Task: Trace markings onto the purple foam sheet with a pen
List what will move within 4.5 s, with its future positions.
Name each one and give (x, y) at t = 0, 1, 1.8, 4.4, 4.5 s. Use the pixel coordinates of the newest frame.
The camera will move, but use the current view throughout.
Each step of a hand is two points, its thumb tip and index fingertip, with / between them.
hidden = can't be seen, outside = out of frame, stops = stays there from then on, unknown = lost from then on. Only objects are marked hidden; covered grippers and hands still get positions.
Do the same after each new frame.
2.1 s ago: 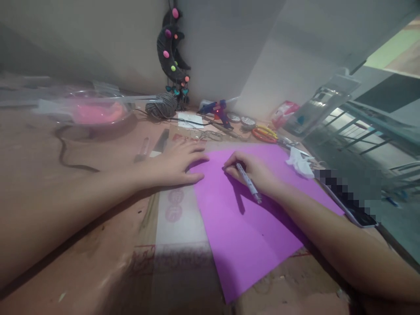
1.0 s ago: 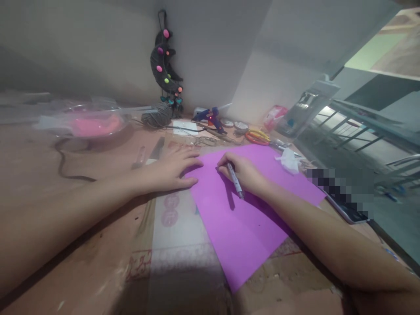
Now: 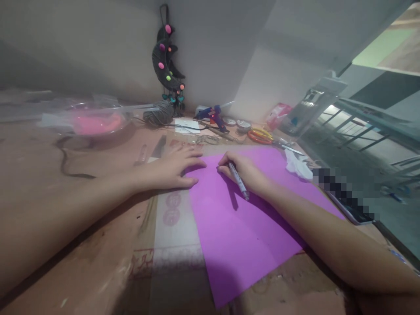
silver-grey pen: (238, 179) (241, 182) (260, 164) hidden (234, 183)
right hand: (220, 169)/(222, 169) (220, 170)/(220, 170) (238, 155)/(225, 176) unknown

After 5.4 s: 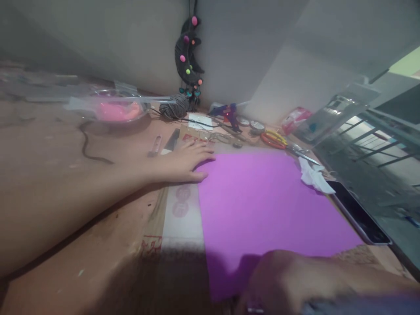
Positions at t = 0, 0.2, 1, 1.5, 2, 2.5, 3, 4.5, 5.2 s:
purple foam sheet: (266, 214) (266, 214) (266, 214) (266, 214) (258, 223) (259, 222) (260, 222) (261, 243) (261, 245)
silver-grey pen: (322, 306) (365, 193) (269, 170) (250, 197) (271, 172) (257, 176) (250, 173) (250, 187) (260, 181)
small dark metallic piece: (237, 145) (237, 145) (236, 158) (223, 177) (242, 154) (236, 158) (235, 159) (229, 171) (232, 175)
left hand: (206, 175)/(213, 160) (206, 175)/(213, 159) (206, 174)/(213, 156) (206, 175)/(214, 160) (204, 174)/(210, 151) (199, 162)/(207, 152) (200, 161)/(210, 153) (209, 174)/(222, 178) (209, 174)/(221, 178)
right hand: outside/(249, 306) (268, 160)/(256, 184) (236, 158)/(241, 158) (228, 179)/(224, 179) (242, 158)/(241, 157) (238, 160)/(237, 158) (236, 160)/(237, 158) (234, 171)/(233, 172) (236, 174)/(233, 175)

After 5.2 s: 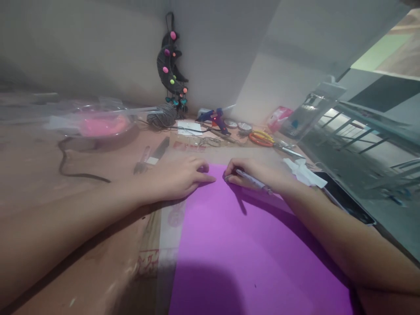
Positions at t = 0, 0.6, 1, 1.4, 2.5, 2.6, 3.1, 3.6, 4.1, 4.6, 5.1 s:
purple foam sheet: (259, 243) (259, 243) (259, 243) (259, 243) (254, 221) (259, 218) (259, 218) (255, 212) (251, 210) (253, 211) (256, 212)
silver-grey pen: (252, 180) (242, 184) (242, 181) (247, 180) (263, 160) (263, 157) (254, 169) (240, 148) (236, 144) (246, 149) (261, 165)
small dark metallic piece: (225, 178) (221, 173) hidden hidden (234, 159) (236, 156) (236, 158) (210, 154) hidden hidden hidden
left hand: (202, 179)/(215, 182) (201, 178)/(215, 182) (202, 178)/(215, 181) (201, 178)/(214, 181) (230, 201)/(229, 175) (248, 222)/(249, 200) (225, 213)/(222, 219) (186, 164)/(187, 156) (192, 168)/(192, 156) (193, 169)/(192, 157) (210, 209)/(210, 192)
right hand: (228, 176)/(226, 177) (226, 170)/(223, 172) (225, 172)/(221, 173) (224, 171)/(220, 172) (237, 159)/(238, 160) (237, 154)/(239, 155) (238, 156)/(239, 157) (210, 152)/(216, 150) (206, 148)/(217, 153) (212, 144)/(220, 155) (243, 155)/(241, 156)

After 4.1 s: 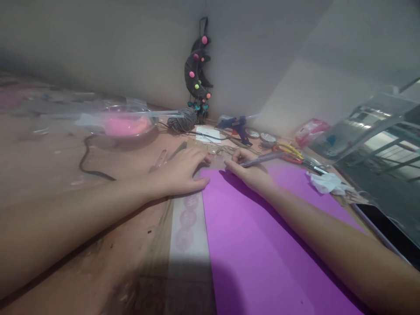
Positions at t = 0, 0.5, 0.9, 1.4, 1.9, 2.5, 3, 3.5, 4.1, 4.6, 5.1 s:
purple foam sheet: (276, 245) (279, 249) (283, 250) (282, 254) (285, 260) (285, 260) (285, 260) (285, 260) (285, 260) (286, 260) (280, 256)
silver-grey pen: (261, 159) (274, 166) (289, 187) (273, 204) (232, 194) (241, 194) (248, 191) (246, 192) (233, 193) (248, 157) (257, 156)
left hand: (207, 179)/(208, 166) (208, 180)/(207, 167) (223, 232)/(224, 210) (226, 232)/(228, 204) (225, 230)/(222, 212) (223, 231)/(225, 206) (223, 231)/(226, 203) (222, 231)/(226, 204) (223, 232)/(224, 208) (224, 212)/(222, 177) (201, 161)/(202, 159)
right hand: (224, 160)/(236, 166) (233, 157)/(240, 169) (266, 172)/(263, 172) (246, 183)/(245, 183) (223, 174)/(214, 179) (227, 176)/(219, 180) (232, 176)/(223, 180) (231, 179)/(223, 182) (224, 174)/(217, 176) (233, 148)/(236, 146) (239, 144)/(235, 150)

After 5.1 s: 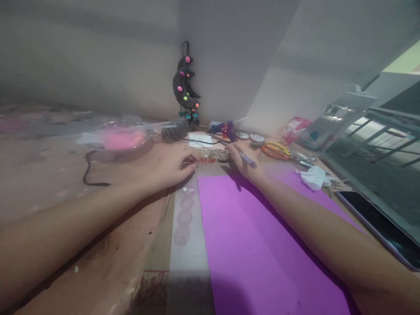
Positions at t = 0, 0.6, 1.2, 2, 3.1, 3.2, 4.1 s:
silver-grey pen: (245, 157) (239, 160) (237, 160) (239, 159) stops
left hand: (195, 166)/(196, 163) (198, 174)/(200, 174) stops
right hand: (228, 147)/(225, 152) (210, 166)/(220, 168) (208, 165)/(219, 169) (213, 167)/(221, 168) (213, 166)/(222, 168) (214, 167)/(223, 167) (211, 164)/(224, 168)

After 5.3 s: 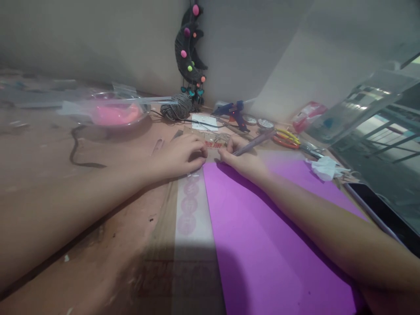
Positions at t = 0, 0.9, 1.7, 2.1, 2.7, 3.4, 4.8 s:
silver-grey pen: (253, 144) (259, 138) (244, 156) (261, 166) (289, 144) (248, 180) (243, 177)
small dark metallic piece: hidden hidden hidden (227, 164) (253, 134) (224, 165) hidden
left hand: (203, 160)/(203, 159) (203, 160)/(203, 160) (211, 175)/(215, 166) stops
right hand: (220, 150)/(233, 154) (225, 148)/(237, 152) (229, 143)/(228, 143) (231, 165)/(229, 164) (256, 133)/(254, 132) (229, 167)/(225, 167) (225, 164)/(224, 163)

